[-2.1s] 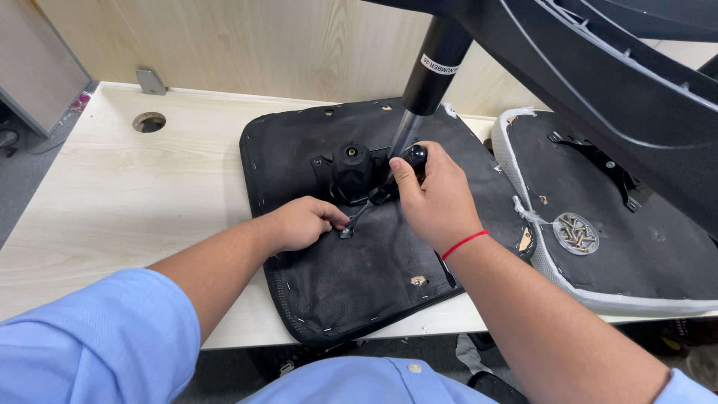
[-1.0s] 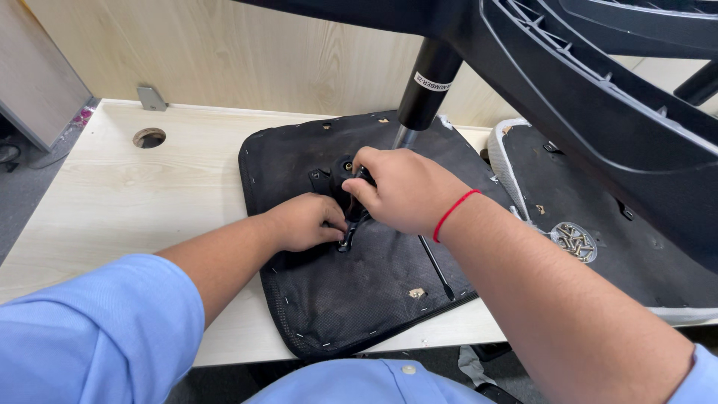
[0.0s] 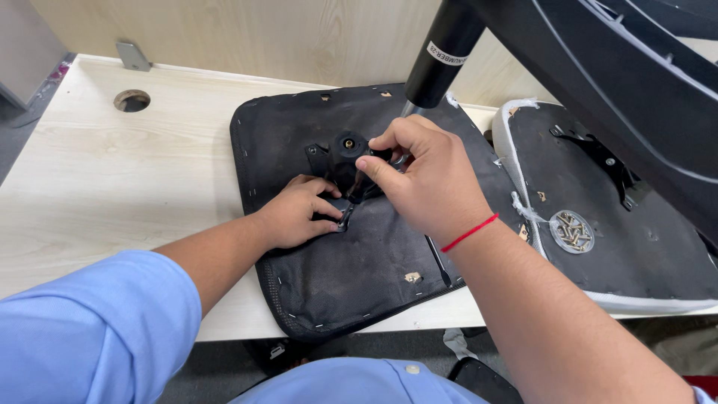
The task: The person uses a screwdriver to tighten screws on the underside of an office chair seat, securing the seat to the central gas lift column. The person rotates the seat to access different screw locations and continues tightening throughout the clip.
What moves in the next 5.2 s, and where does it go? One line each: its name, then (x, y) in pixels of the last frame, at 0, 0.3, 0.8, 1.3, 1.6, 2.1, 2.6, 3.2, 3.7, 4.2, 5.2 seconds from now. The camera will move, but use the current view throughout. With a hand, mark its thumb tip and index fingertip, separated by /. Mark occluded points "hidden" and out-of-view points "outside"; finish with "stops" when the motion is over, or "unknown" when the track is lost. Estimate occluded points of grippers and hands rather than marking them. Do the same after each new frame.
left hand: (334, 230)/(341, 219) (333, 230)/(339, 219) (333, 236)/(344, 223) (315, 232)/(333, 194) (321, 232)/(327, 166) (304, 239)/(326, 166) stops
right hand: (361, 163)/(378, 155) (363, 166)/(382, 159) (368, 158)/(386, 152) (378, 164)/(387, 148) (376, 166)/(385, 166) (354, 162)/(364, 155) (363, 156)/(376, 154) (368, 158)/(383, 154) (368, 162)/(381, 149) (376, 167)/(382, 153) (376, 167)/(386, 154)

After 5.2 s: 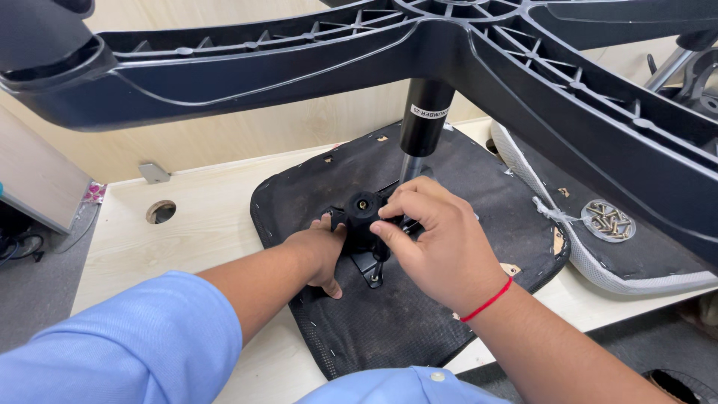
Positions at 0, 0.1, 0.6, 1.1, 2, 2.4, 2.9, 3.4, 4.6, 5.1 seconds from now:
black-handled screwdriver: (381, 247) (381, 240) (377, 239) (372, 241) (375, 238) (373, 247) (378, 248) (380, 237) (382, 230) (380, 226)
right hand: (379, 229)/(385, 214) (380, 227)/(380, 205) (380, 226)/(377, 202) (373, 229)/(373, 208) (374, 227)/(373, 206) (370, 228)/(378, 213) (376, 224)/(387, 214) (379, 218)/(382, 203) (383, 212)/(369, 188) (378, 206)/(373, 180)

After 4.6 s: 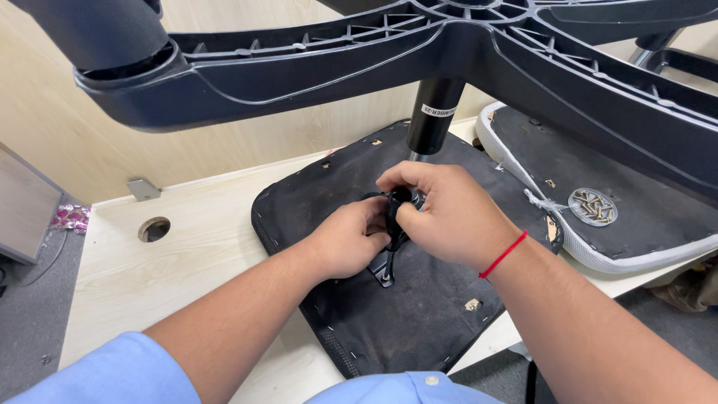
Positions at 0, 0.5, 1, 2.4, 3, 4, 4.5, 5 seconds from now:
left hand: (392, 240)/(404, 211) (395, 239)/(403, 211) (396, 243)/(404, 213) (400, 236)/(411, 208) (406, 238)/(410, 211) stops
right hand: (400, 209)/(382, 187) (395, 204)/(386, 179) (396, 210)/(388, 189) (407, 209)/(400, 183) (402, 206)/(405, 183) (395, 212)/(405, 195) (395, 213)/(401, 191) (401, 211)/(399, 184)

